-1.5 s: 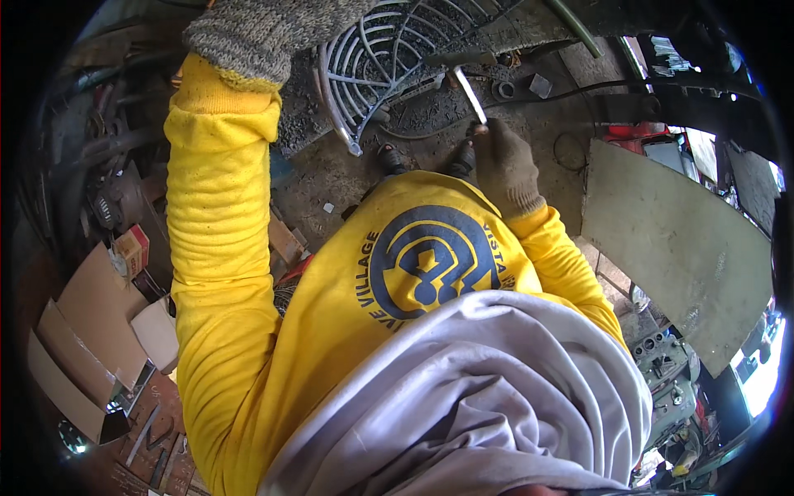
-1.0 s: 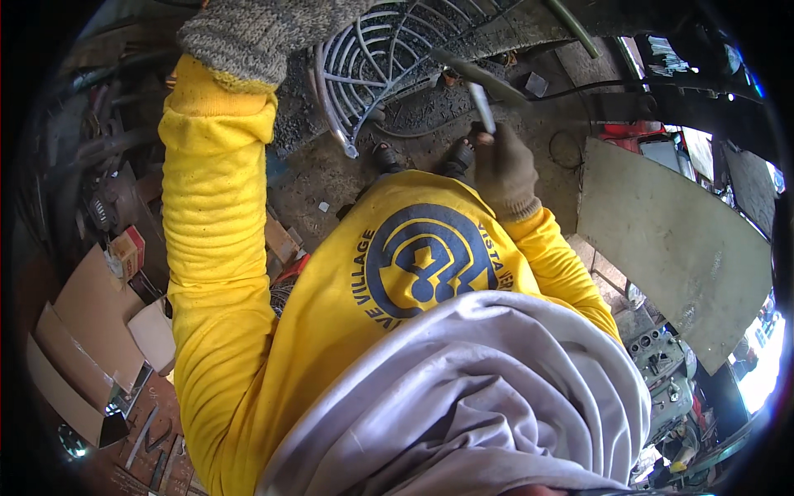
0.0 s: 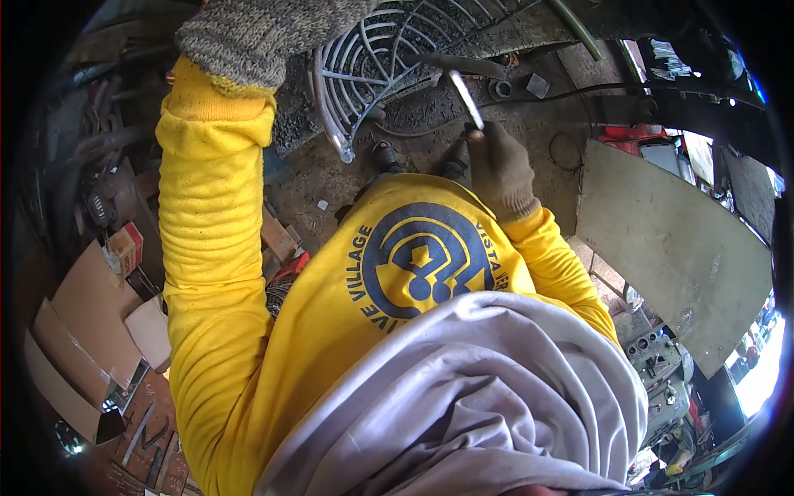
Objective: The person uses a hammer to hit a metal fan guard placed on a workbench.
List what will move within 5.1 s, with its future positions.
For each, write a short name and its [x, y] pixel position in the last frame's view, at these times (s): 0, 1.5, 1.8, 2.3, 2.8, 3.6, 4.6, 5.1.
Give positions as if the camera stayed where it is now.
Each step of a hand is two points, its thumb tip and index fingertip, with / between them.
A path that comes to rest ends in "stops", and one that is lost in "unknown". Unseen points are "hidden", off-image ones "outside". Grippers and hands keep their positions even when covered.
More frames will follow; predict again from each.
metal chipping hammer: [463, 91] [495, 109] [502, 108] [479, 93] [511, 105] [489, 95] [492, 101] [499, 102]
curved metal wire fan guard: [386, 52] [398, 51] [400, 53] [401, 50] [399, 50] [402, 48] stops
right hand: [469, 135]/[475, 132] [488, 144]/[490, 140] [484, 138]/[494, 137] [480, 137]/[489, 134] [496, 138]/[506, 131] [487, 136]/[495, 135] stops

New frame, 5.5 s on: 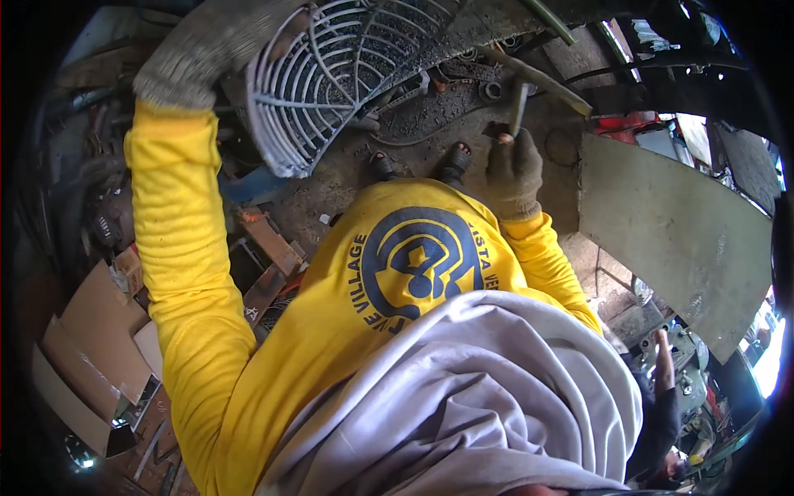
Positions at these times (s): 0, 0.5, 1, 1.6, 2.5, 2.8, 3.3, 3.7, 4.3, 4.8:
metal chipping hammer: [520, 99] [514, 102] [494, 108] [461, 96] [481, 89] [474, 92] [465, 83] [485, 94] [473, 96] [453, 97]
curved metal wire fan guard: [341, 72] [273, 135] [326, 88] [352, 84] [370, 66] [373, 67] [384, 63] stops
left hand: outside [170, 35]/[191, 24] [236, 63]/[232, 33] [290, 56]/[297, 18] [358, 16]/outside [367, 29]/outside [367, 29]/outside stops
right hand: [499, 137]/[492, 133] [500, 140]/[490, 137] [482, 148]/[477, 148] [462, 135]/[472, 131] [467, 127]/[478, 128] [470, 130]/[480, 129] [469, 128]/[480, 127] [472, 138]/[482, 135] [467, 140]/[476, 137] [465, 143]/[474, 139]

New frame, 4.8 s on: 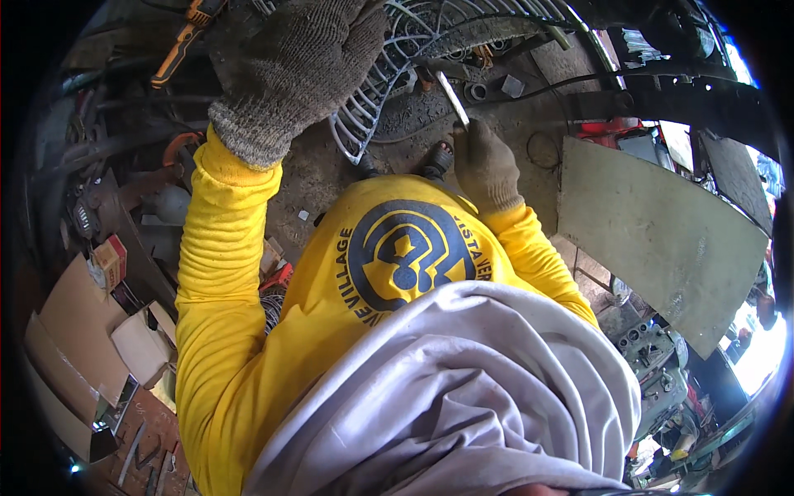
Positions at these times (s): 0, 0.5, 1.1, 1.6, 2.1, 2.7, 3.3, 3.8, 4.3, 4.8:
metal chipping hammer: [449, 93] [482, 98] [441, 100] [433, 83] [437, 81] [448, 85] [471, 69] [440, 74] [462, 76] [454, 73]
curved metal wire fan guard: [397, 47] [399, 48] [437, 47] [402, 43] [392, 41] [410, 37] [412, 25] [407, 24] [403, 27] [391, 33]
left hand: [388, 12]/outside [379, 28]/outside [385, 22]/outside [354, 24]/outside [342, 27]/outside [355, 22]/outside [377, 12]/outside [382, 16]/outside [384, 14]/outside [363, 16]/outside
right hand: [458, 138]/[466, 135] [463, 135]/[472, 132] [446, 151]/[452, 138] [440, 127]/[443, 128] [441, 122]/[441, 125] [442, 138]/[445, 127] [465, 114]/[467, 118] [447, 117]/[457, 113] [458, 112]/[466, 110] [454, 116]/[462, 115]

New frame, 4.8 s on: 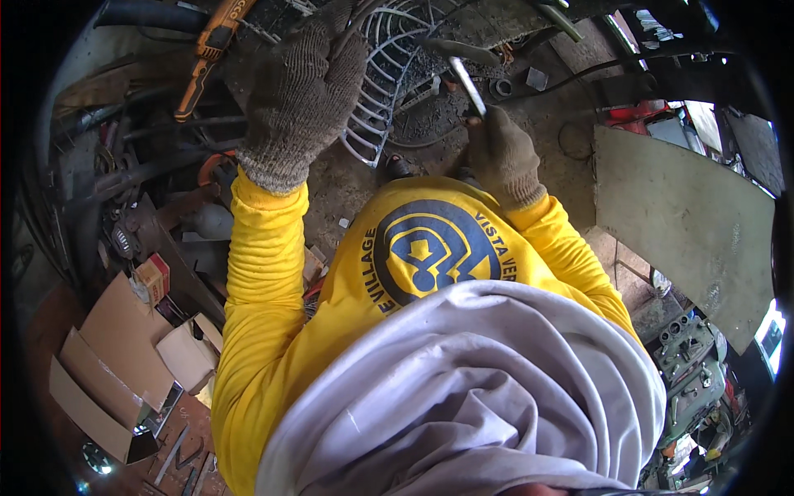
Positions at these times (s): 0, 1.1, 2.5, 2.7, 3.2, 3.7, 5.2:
metal chipping hammer: [464, 79] [466, 97] [457, 91] [481, 92] [459, 96] [465, 91] [474, 106]
left hand: [357, 43]/[353, 5] [356, 56]/[357, 14] [345, 64]/[352, 25] [347, 66]/[350, 28] [364, 46]/[371, 4] [360, 48]/[370, 9] [354, 48]/[363, 11]
right hand: [469, 123]/[479, 121] [468, 134]/[482, 134] [475, 134]/[483, 134] [474, 133]/[483, 132] [474, 142]/[482, 129] [472, 133]/[483, 130] [474, 142]/[482, 131]

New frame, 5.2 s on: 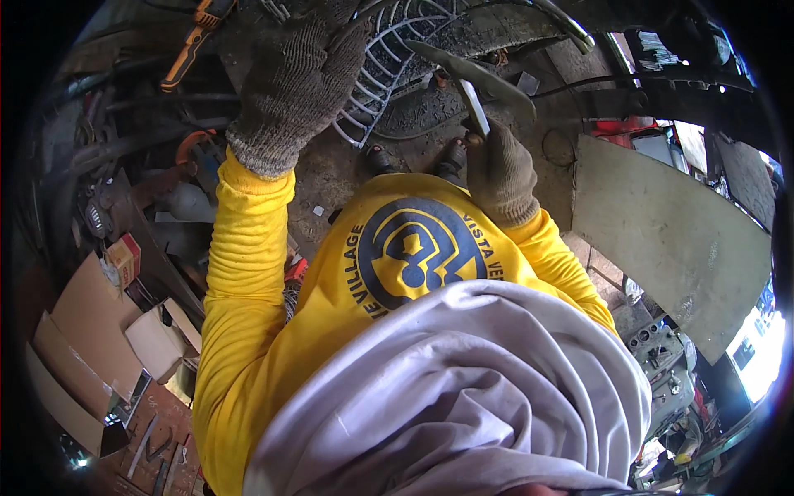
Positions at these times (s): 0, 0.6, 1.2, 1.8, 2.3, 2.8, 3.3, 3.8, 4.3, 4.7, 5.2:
metal chipping hammer: [471, 100] [478, 92] [493, 95] [486, 100] [452, 94] [458, 101] [484, 98] [455, 99] [459, 106] [455, 89] [476, 95]
left hand: [365, 25]/outside [373, 32]/outside [347, 37]/outside [344, 33]/outside [339, 32]/outside [336, 35]/outside [333, 38]/[336, 0] [345, 33]/outside [342, 41]/outside [352, 26]/outside [318, 48]/[325, 11]

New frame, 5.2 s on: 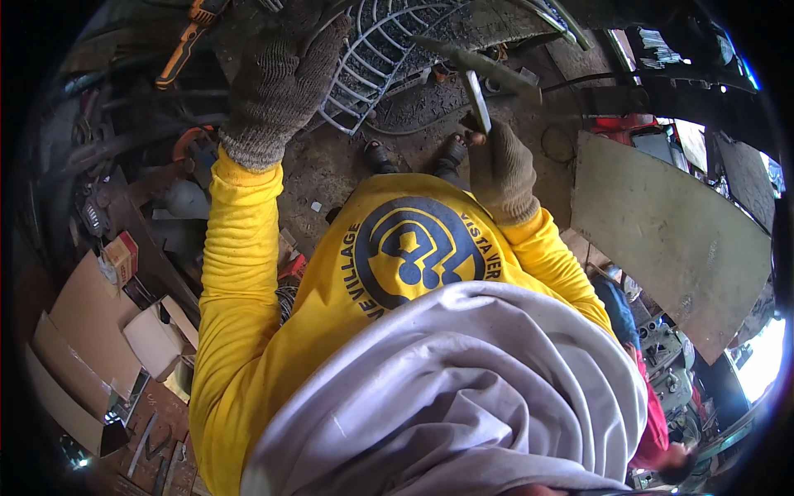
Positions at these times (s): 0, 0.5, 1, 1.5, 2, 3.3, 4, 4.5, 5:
metal chipping hammer: [474, 91] [440, 100] [479, 102] [447, 96] [473, 124] [451, 95] [448, 86] [479, 84] [449, 85]
curved metal wire fan guard: [382, 40] [383, 40] [382, 42] [385, 39] [390, 39] [399, 34] [403, 32] [403, 36] [399, 38]
left hand: [312, 44]/[318, 6] [350, 30]/outside [345, 32]/outside [352, 20]/outside [349, 15]/outside [341, 47]/[372, 12] [343, 42]/[378, 9] [351, 42]/[379, 15] [364, 37]/[381, 0]

